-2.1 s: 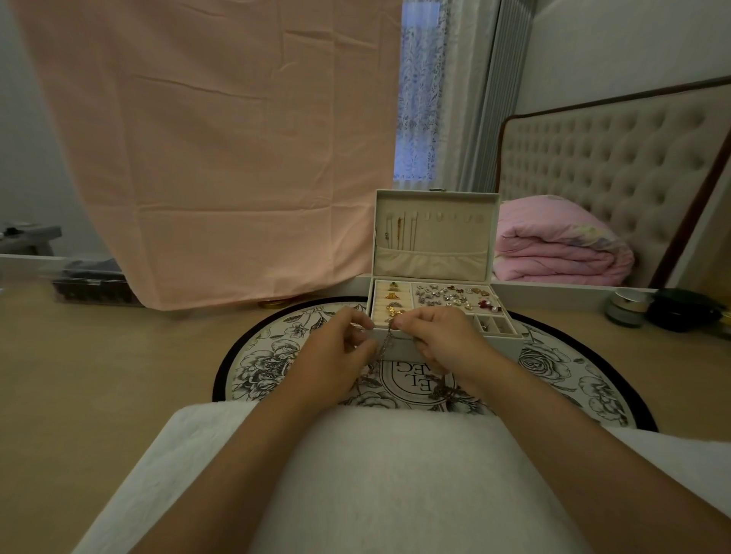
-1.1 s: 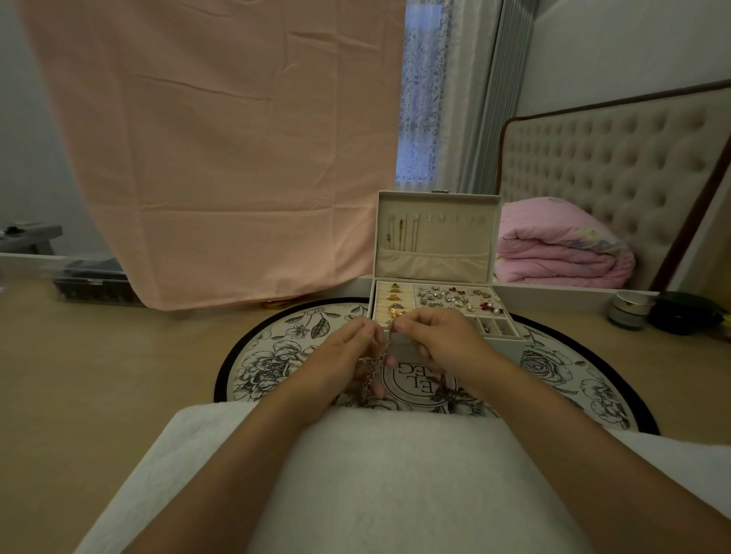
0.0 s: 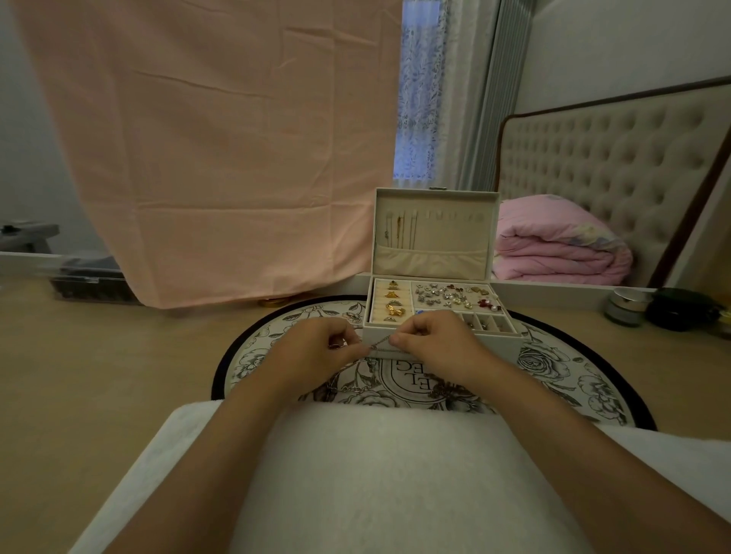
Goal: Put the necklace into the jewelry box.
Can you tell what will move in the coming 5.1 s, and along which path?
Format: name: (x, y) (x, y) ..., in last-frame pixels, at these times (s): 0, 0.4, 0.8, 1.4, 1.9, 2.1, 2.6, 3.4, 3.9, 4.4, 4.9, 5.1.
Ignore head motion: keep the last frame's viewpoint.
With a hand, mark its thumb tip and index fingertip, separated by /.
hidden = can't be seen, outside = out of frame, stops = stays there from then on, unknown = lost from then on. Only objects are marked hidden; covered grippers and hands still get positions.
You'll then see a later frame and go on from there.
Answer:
tangled silver chain necklace: (371, 347) (368, 344) (389, 344) (379, 347) (366, 346) (360, 358) (384, 344) (370, 370) (376, 367) (338, 351) (354, 344) (356, 359)
left hand: (370, 347)/(357, 353) (336, 339)/(332, 340) (392, 354)/(392, 352) (373, 334)/(378, 354) (360, 350)/(362, 348) (326, 364)/(347, 353) (380, 341)/(386, 340) (347, 355)/(359, 363) (362, 339)/(367, 357) (346, 290)/(343, 306) (344, 318)/(351, 325) (328, 302)/(330, 313)
right hand: (389, 335)/(390, 342) (397, 319)/(395, 328) (392, 317)/(390, 324) (394, 327)/(393, 335) (407, 303)/(403, 311) (405, 305)/(401, 312) (398, 309)/(397, 318) (401, 350)/(397, 357) (394, 364)/(396, 359) (382, 361)/(373, 356) (390, 325)/(387, 326) (402, 328)/(397, 327)

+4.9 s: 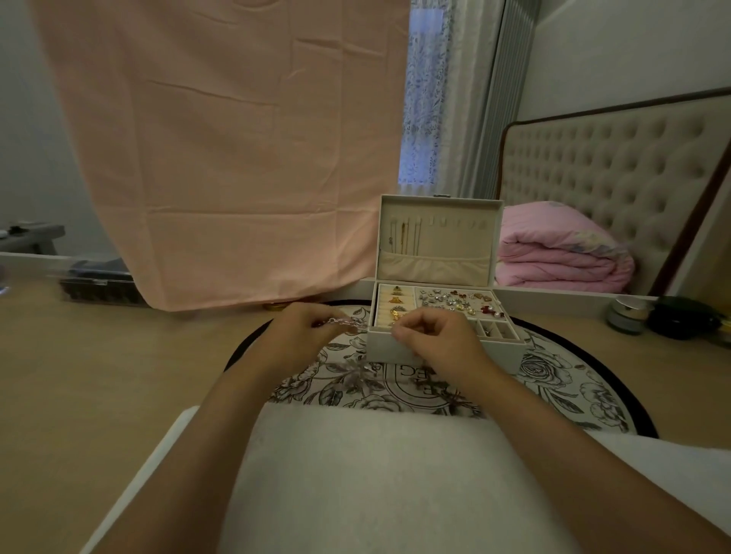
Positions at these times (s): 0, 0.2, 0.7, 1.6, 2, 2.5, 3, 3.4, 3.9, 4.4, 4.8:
tangled silver chain necklace: (360, 348) (362, 364) (360, 383) (370, 376) (410, 379) (459, 392) hidden hidden hidden hidden (354, 370)
open white jewelry box: (439, 288) (439, 288) (439, 288) (439, 288) (439, 288) (439, 288) (439, 288) (442, 285) (443, 284) (458, 281) (458, 284)
bunch of gold and dark jewelry: (464, 397) (464, 397) (464, 397) (464, 397) (496, 387) (556, 382) (578, 385) hidden hidden hidden (568, 392)
left hand: (350, 323)/(357, 330) (335, 307)/(337, 318) (273, 324)/(289, 328) (336, 330)/(340, 344) (378, 335)/(387, 325) (435, 371)/(435, 373) (523, 382)/(538, 369) (464, 353)/(480, 325) (423, 346)/(396, 302) (414, 332)/(405, 292) (339, 356)/(356, 350)
right hand: (395, 330)/(393, 331) (407, 333)/(402, 332) (393, 347)/(385, 356) (425, 349)/(415, 349) (481, 371)/(459, 362) (537, 385)/(507, 378) (542, 386)/(538, 388) (527, 383)/(530, 374) (495, 350)/(516, 323) (494, 337)/(502, 295) (370, 374)/(361, 346)

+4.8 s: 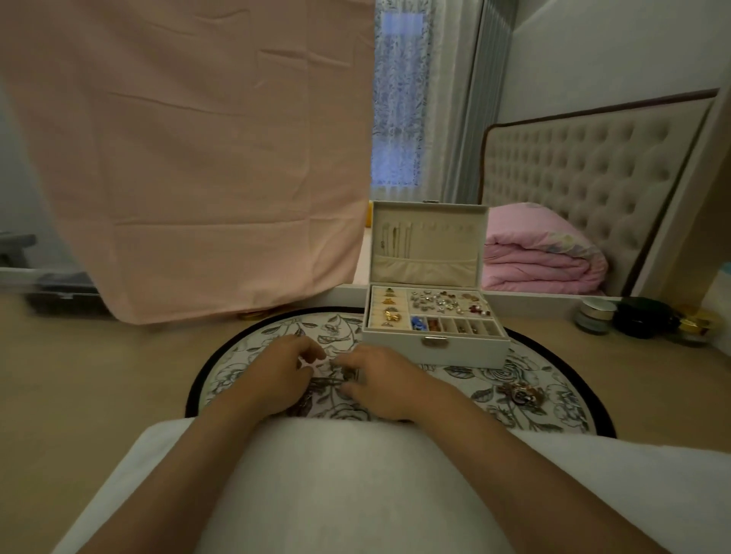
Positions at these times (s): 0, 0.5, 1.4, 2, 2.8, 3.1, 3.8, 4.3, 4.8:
tangled silver chain necklace: (323, 379) (377, 386) (361, 372) (375, 403) (381, 401) (376, 381) (353, 356) (326, 370) (382, 357)
left hand: (308, 366)/(326, 359) (338, 371)/(352, 369) (340, 344)/(345, 354) (360, 388)/(349, 398) (378, 387)/(376, 389) (371, 355)/(375, 363) (345, 334)/(347, 357) (330, 308)/(329, 323) (371, 321)/(379, 324)
right hand: (339, 383)/(331, 355) (452, 377)/(439, 371) (396, 357)/(385, 363) (394, 394)/(392, 395) (390, 383)/(382, 380) (380, 371)/(376, 369) (408, 328)/(411, 326) (402, 316)/(407, 356) (431, 362)/(453, 391)

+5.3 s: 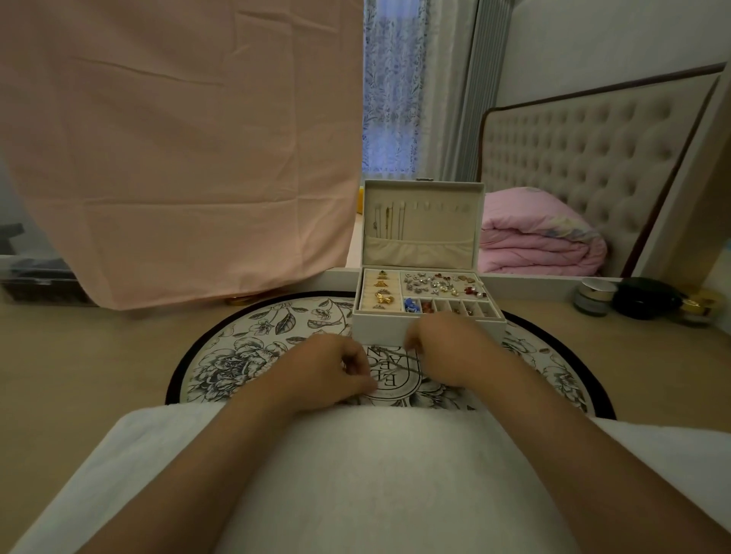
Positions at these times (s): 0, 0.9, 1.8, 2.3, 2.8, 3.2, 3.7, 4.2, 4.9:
tangled silver chain necklace: (383, 363) (353, 369) (368, 370) (355, 363) (341, 377) (372, 351) (362, 357) (352, 343) (330, 330)
left hand: (375, 382)/(368, 380) (321, 363)/(332, 355) (359, 346)/(360, 348) (350, 328)/(352, 341) (319, 349)/(309, 363) (388, 352)/(376, 343) (367, 341)/(373, 350) (346, 322)/(349, 352) (332, 334)/(314, 330)
right hand: (427, 356)/(410, 354) (398, 363)/(398, 362) (381, 367)/(371, 361) (373, 334)/(368, 346) (383, 381)/(379, 376) (378, 333)/(377, 341) (387, 324)/(387, 333) (386, 306)/(382, 314) (387, 342)/(388, 348)

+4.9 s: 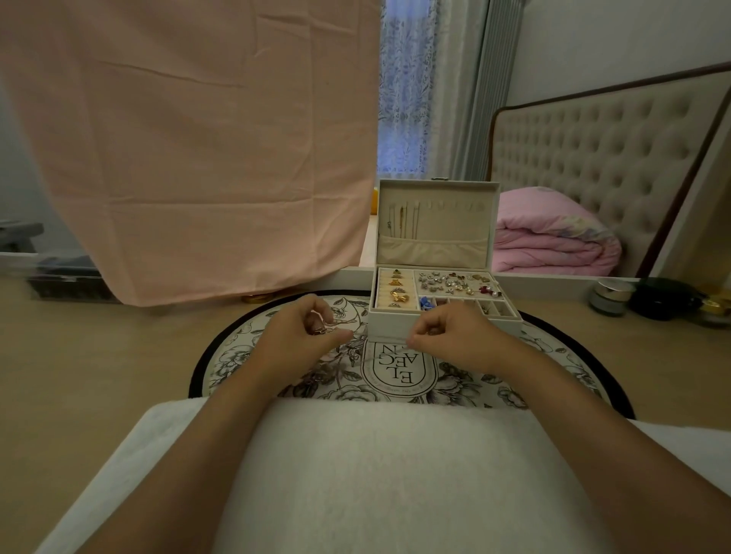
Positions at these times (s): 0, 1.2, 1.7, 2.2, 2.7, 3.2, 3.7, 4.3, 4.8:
tangled silver chain necklace: (348, 327) (371, 337) (357, 348) (368, 358) (362, 362) (361, 357) (348, 344) (352, 353) (363, 367)
left hand: (351, 331)/(333, 326) (382, 326)/(388, 306) (354, 305)/(360, 316) (335, 318)/(332, 329) (318, 346)/(336, 324) (340, 324)/(347, 327) (286, 312)/(292, 310) (304, 288)/(306, 299) (332, 329)/(335, 319)
right hand: (404, 339)/(405, 345) (392, 327)/(384, 339) (395, 319)/(404, 341) (424, 311)/(429, 338) (404, 344)/(413, 362) (418, 317)/(421, 331) (421, 324)/(421, 339) (422, 339)/(424, 346) (418, 351)/(417, 350)

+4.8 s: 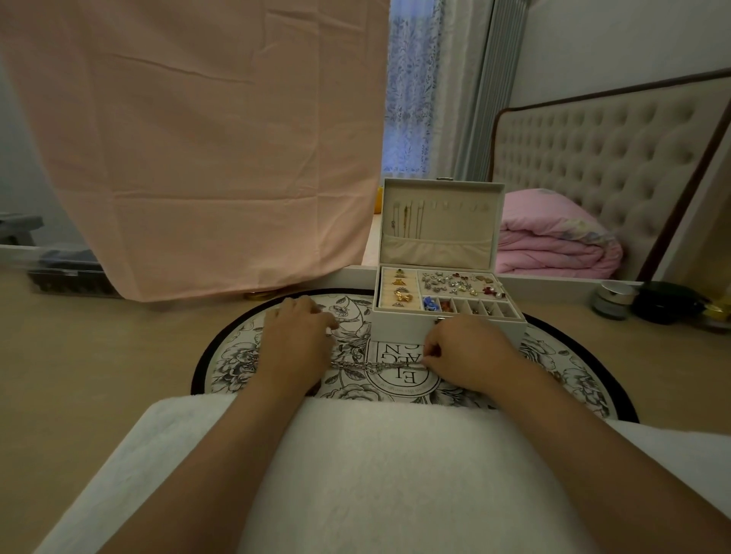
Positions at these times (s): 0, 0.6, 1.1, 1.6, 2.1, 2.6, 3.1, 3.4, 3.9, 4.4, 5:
tangled silver chain necklace: (365, 367) (384, 341) (383, 340) (376, 345) (370, 329) (383, 340) (375, 349) (374, 340) (378, 347) (382, 343) (372, 345)
left hand: (335, 328)/(338, 318) (376, 323)/(379, 331) (385, 320)/(378, 345) (378, 324)/(389, 333) (397, 340)/(379, 326) (388, 327)/(394, 323) (361, 308)/(367, 322) (357, 297)/(369, 312) (374, 314)/(361, 339) (371, 305)/(378, 325) (362, 291)/(350, 313)
right hand: (421, 351)/(420, 350) (408, 324)/(404, 332) (413, 308)/(408, 338) (406, 308)/(406, 319) (404, 324)/(404, 320) (399, 330)/(403, 323) (394, 349)/(404, 334) (387, 352)/(384, 346) (417, 352)/(410, 359) (412, 370)/(395, 361) (366, 362)/(366, 357)

